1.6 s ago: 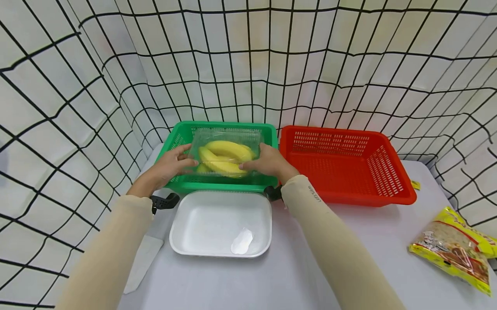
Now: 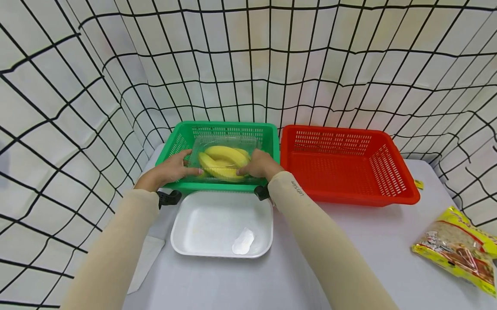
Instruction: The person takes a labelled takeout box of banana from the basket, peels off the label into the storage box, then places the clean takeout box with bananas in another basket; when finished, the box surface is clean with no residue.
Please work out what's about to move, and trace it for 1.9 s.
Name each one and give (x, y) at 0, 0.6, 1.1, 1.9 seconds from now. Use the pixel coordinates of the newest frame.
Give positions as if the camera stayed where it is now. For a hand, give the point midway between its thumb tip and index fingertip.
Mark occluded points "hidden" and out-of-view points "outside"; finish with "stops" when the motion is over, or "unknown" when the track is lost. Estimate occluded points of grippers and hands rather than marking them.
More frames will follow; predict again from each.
right hand: (235, 168) (235, 168) (237, 163) (239, 143)

